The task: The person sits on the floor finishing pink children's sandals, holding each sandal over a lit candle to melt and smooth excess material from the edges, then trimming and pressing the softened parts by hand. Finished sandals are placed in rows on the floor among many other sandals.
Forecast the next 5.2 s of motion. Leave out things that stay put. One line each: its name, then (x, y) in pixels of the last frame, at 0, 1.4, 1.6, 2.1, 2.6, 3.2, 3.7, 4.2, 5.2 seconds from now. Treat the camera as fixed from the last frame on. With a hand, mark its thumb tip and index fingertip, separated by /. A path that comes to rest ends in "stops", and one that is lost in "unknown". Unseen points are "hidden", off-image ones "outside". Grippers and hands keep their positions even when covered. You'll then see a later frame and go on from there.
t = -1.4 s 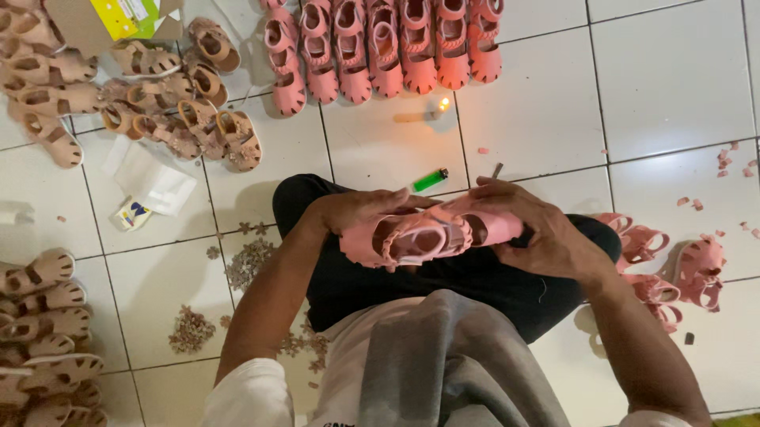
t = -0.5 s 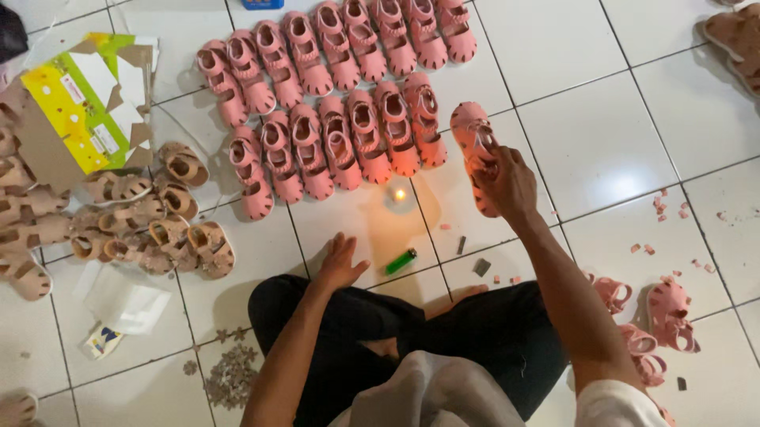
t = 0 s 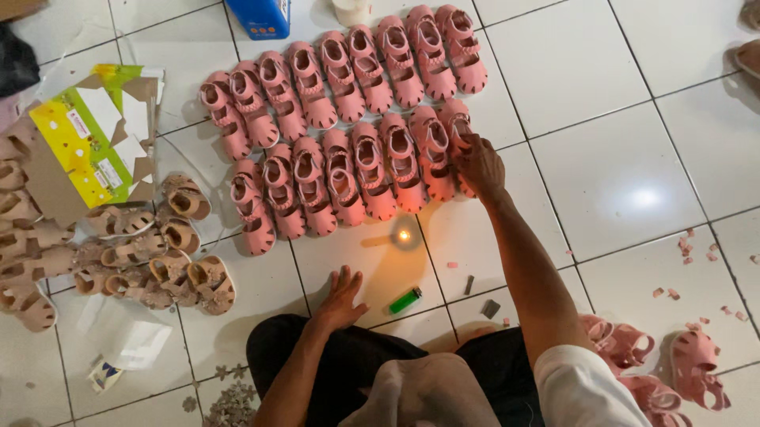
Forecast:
nested pair of pink sandals: (461, 145) (463, 160) stops
pink child's sandal: hidden (586, 300) (505, 291) (397, 341) (413, 342) (465, 300) (421, 241) (418, 241) (426, 233)
pink child's sandal: (625, 345) (638, 288) (551, 264) (490, 285) (496, 271) stops
left hand: (375, 304)/(363, 264) (414, 319)/(413, 306) (456, 305)/(453, 282) (369, 297)/(414, 311) (383, 309)/(420, 309) (381, 274)/(387, 252) (370, 251)/(371, 226) (368, 258)/(370, 231) (363, 260)/(367, 236)
right hand: (449, 150)/(462, 124) (616, 295)/(633, 285) (529, 290)/(548, 269) (491, 256)/(496, 246) (446, 331)/(422, 331) (485, 310)/(479, 278) (428, 240)/(433, 215) (425, 242)/(434, 218) (427, 258)/(433, 217)

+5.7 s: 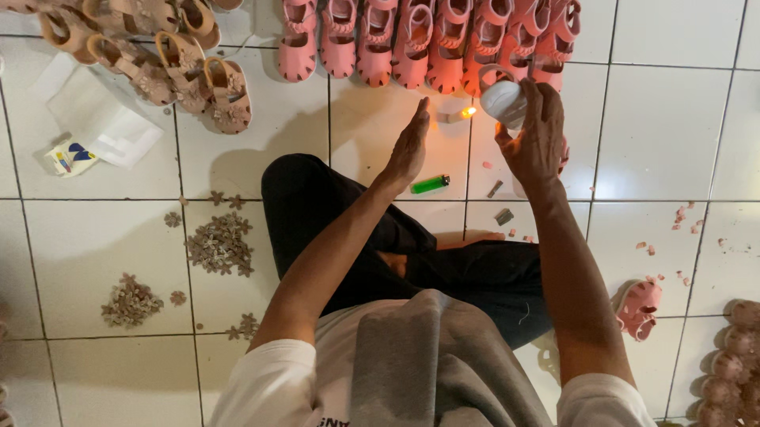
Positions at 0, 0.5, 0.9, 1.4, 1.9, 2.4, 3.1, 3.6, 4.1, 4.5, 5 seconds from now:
pink child's sandal: (503, 102) (493, 102) (468, 155) (470, 193) (469, 207) (469, 184) (500, 225) (494, 216) (505, 241) (509, 279) (506, 276)
left hand: (428, 109)/(430, 91) (427, 113)/(426, 95) (463, 170)/(457, 152) (480, 206)/(473, 195) (471, 209)/(469, 199) (461, 194)/(469, 171) (493, 264)/(508, 194) (490, 252)/(500, 187) (494, 276)/(510, 212) (492, 306)/(522, 256) (512, 281)/(524, 242)
right hand: (501, 126)/(524, 82) (499, 124)/(513, 80) (470, 186)/(519, 139) (504, 183)/(495, 193) (517, 188)/(508, 194) (515, 197)/(513, 180) (501, 214)/(513, 201) (495, 223)/(505, 200) (503, 244)/(514, 227) (508, 280)/(517, 259) (527, 267)/(524, 255)

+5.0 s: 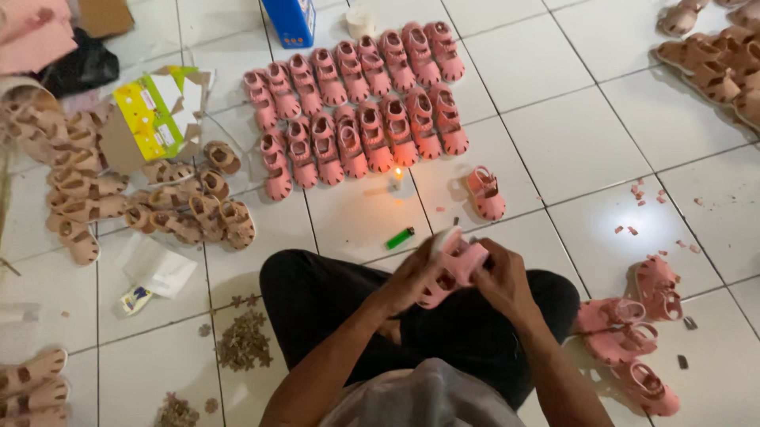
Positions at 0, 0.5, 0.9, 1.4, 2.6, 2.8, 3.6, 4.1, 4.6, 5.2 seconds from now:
pink child's sandal: (451, 268) (408, 268) (415, 264) (400, 252) (390, 265) (394, 270) (398, 248) (418, 234) (356, 219) (346, 218)
pink child's sandal: (484, 193) (484, 193) (484, 193) (484, 193) (484, 193) (484, 193) (484, 193) (484, 193) (483, 194) (426, 235)
left hand: (439, 257)/(450, 235) (392, 234)/(438, 240) (391, 226)/(432, 235) (369, 212)/(421, 220) (364, 217)/(413, 228) (373, 219)/(414, 231) (370, 215)/(413, 222) (399, 226)/(410, 227) (358, 211)/(356, 210) (407, 218)/(414, 220)
right hand: (470, 258)/(466, 251) (442, 256)/(444, 236) (443, 254)/(441, 240) (436, 247)/(441, 246) (420, 250)/(418, 249) (415, 249)/(419, 247) (408, 262)/(418, 236) (404, 272)/(422, 233) (469, 210)/(509, 186) (432, 242)/(437, 231)

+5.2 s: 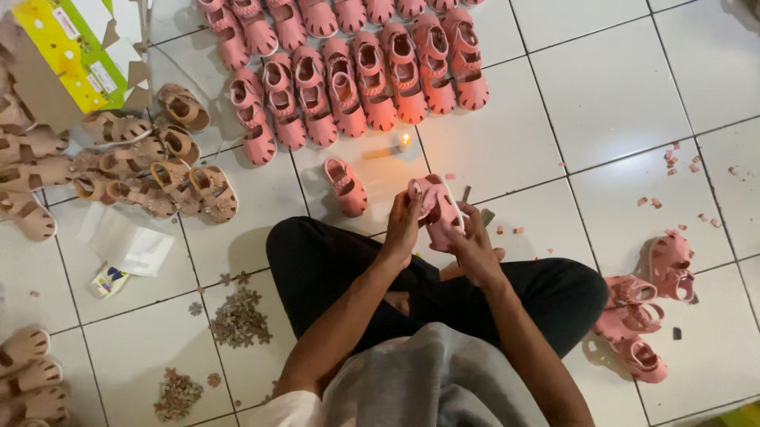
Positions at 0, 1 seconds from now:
pink child's sandal: (438, 211) (424, 132)
left hand: (418, 193)/(423, 190) (373, 135)/(371, 111)
right hand: (447, 224)/(451, 206) (435, 130)/(439, 104)

